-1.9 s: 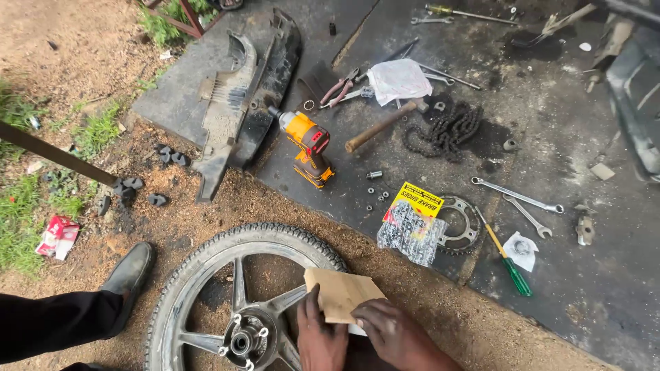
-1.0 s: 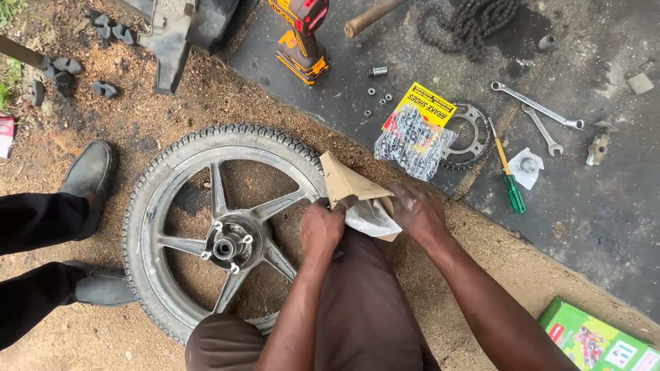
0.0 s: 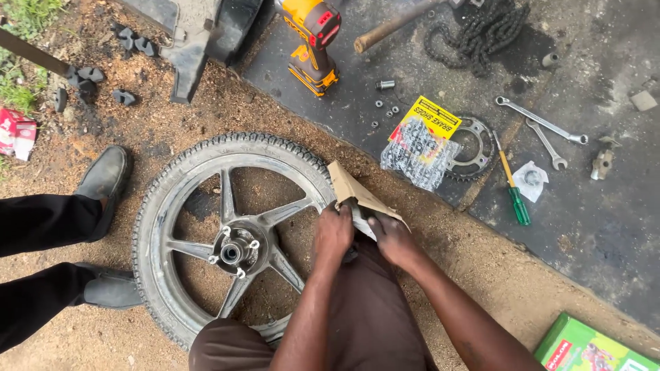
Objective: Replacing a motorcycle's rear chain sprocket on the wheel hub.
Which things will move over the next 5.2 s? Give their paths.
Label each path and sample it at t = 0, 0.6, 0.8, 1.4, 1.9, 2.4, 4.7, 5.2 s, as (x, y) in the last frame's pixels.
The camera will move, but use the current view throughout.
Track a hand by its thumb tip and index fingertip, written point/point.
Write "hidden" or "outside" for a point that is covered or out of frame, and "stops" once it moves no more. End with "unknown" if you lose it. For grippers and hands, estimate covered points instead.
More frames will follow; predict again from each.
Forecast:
brown cardboard sleeve: (359, 194) (375, 207) (377, 209) (479, 211) (335, 316) (333, 292) outside outside
white printed sprocket wrapper: (363, 222) (403, 248) (402, 249) (493, 274) (421, 363) (405, 369) hidden hidden
left hand: (345, 209)/(340, 214) (382, 230)/(371, 228) (391, 240)/(379, 239) (385, 245)/(357, 227) (258, 290)/(294, 262) (227, 283)/(239, 274) unknown
right hand: (372, 225)/(377, 231) (388, 237)/(386, 227) (395, 240)/(397, 232) (497, 265)/(498, 239) (421, 337)/(416, 302) (429, 345)/(416, 320) outside/(656, 322) outside

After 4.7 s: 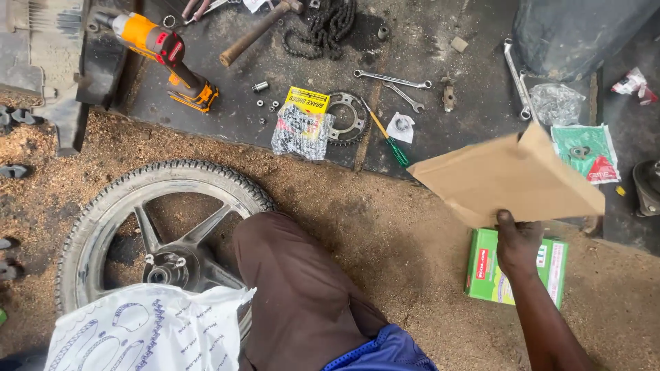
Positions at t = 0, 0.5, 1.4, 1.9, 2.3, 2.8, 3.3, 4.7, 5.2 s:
brown cardboard sleeve: (507, 180) (625, 239) hidden hidden hidden hidden hidden hidden hidden
white printed sprocket wrapper: hidden hidden (170, 335) (188, 272) (198, 239) outside (137, 370) outside (133, 355)
right hand: (506, 210)/(506, 207) (624, 267)/(605, 255) (252, 300)/(258, 297) unknown

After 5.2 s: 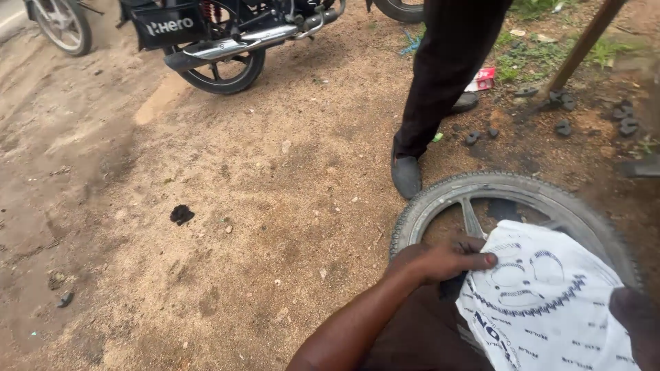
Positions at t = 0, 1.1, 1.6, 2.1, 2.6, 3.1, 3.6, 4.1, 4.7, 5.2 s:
white printed sprocket wrapper: (541, 299) (435, 202) (358, 282) stops
shiny new sprocket: hidden (507, 319) (541, 338) (540, 341) (556, 349) outside (565, 350) (514, 324) (494, 266) (497, 263)
small black rag: hidden (395, 253) (320, 315) (449, 328) (446, 337) outside (480, 370) (445, 337) (446, 291) hidden
left hand: (490, 265)/(495, 265) (389, 197)/(395, 196) (329, 277)/(323, 284) (475, 288)/(478, 294) (467, 304)/(465, 304) (449, 354)/(450, 330) (506, 320)/(511, 330) (475, 301)/(471, 305) (462, 259)/(458, 258) (468, 246)/(463, 243)

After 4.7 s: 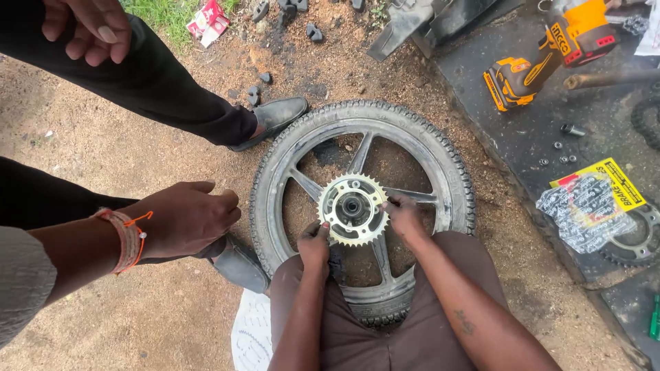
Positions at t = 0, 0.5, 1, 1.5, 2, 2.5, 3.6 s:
shiny new sprocket: (353, 209) (353, 204) (352, 211) (351, 211) (351, 213) (349, 211) (387, 203)
small black rag: (335, 263) hidden hidden hidden hidden hidden (343, 288)
left hand: (326, 223)/(324, 222) (321, 209)/(318, 205) (318, 210)/(313, 207) (317, 209)/(312, 208) (317, 208)/(312, 206) (316, 217)/(313, 219) (341, 279)/(342, 267)
right hand: (384, 204)/(385, 194) (385, 209)/(388, 198) (388, 219)/(391, 200) (384, 214)/(388, 204) (385, 218)/(388, 210) (386, 213)/(388, 208) (430, 359)/(418, 342)

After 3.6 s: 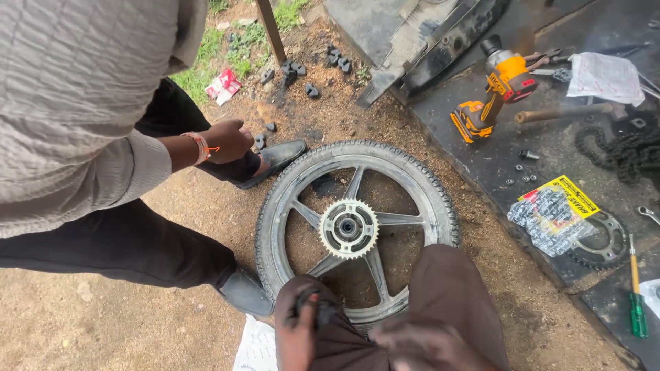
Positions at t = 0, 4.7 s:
small black rag: (315, 307) (243, 290)
left hand: (312, 298)/(314, 288) (228, 284)/(236, 279)
right hand: (382, 342)/(372, 329) (493, 179)/(499, 179)

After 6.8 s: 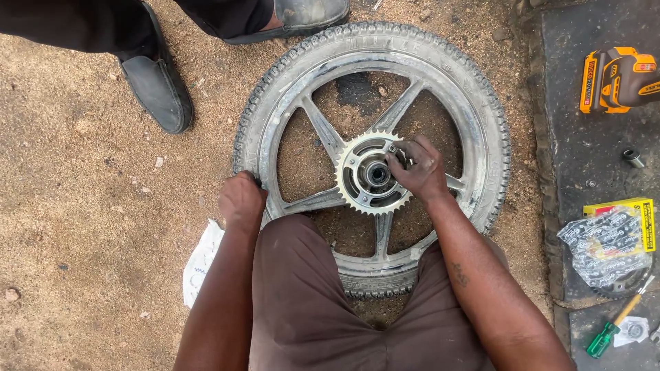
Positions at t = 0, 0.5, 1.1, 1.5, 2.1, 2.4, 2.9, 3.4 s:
small steel nuts: (393, 150) (414, 161) (432, 161) (407, 181) (402, 184) stops
right hand: (388, 155)/(396, 145) (411, 156)/(403, 152) (424, 162)/(418, 159) (413, 184)/(415, 181) (402, 191)/(404, 177) (400, 190)/(404, 177) (401, 192)/(403, 178) (397, 190)/(407, 182)

